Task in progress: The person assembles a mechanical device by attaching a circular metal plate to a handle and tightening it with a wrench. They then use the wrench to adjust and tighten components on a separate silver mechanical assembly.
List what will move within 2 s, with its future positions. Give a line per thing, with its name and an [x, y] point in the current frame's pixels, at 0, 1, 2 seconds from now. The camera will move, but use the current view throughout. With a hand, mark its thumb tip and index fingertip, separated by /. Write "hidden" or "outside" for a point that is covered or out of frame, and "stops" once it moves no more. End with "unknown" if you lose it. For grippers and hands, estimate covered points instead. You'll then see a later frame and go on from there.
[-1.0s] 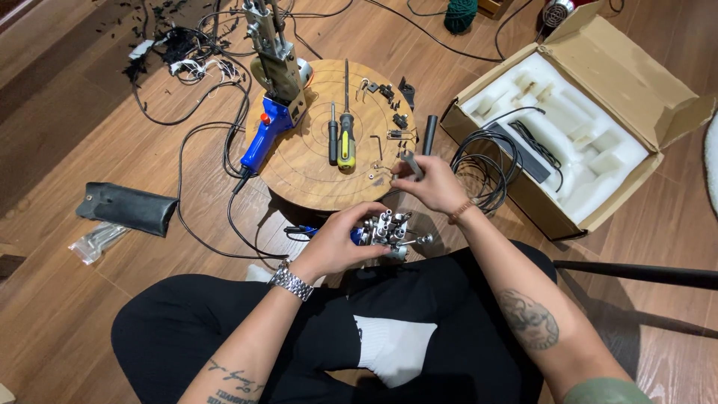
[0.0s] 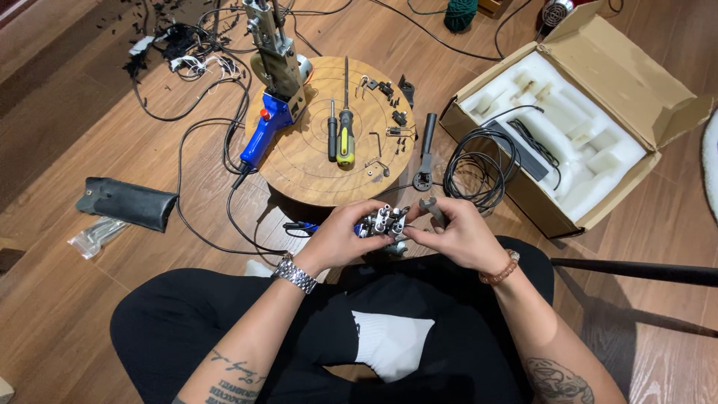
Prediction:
small steel wrench: [434, 212] [440, 213] [433, 169]
right hand: [410, 232]/[409, 218] [415, 237]/[418, 204] [414, 192]/[417, 161]

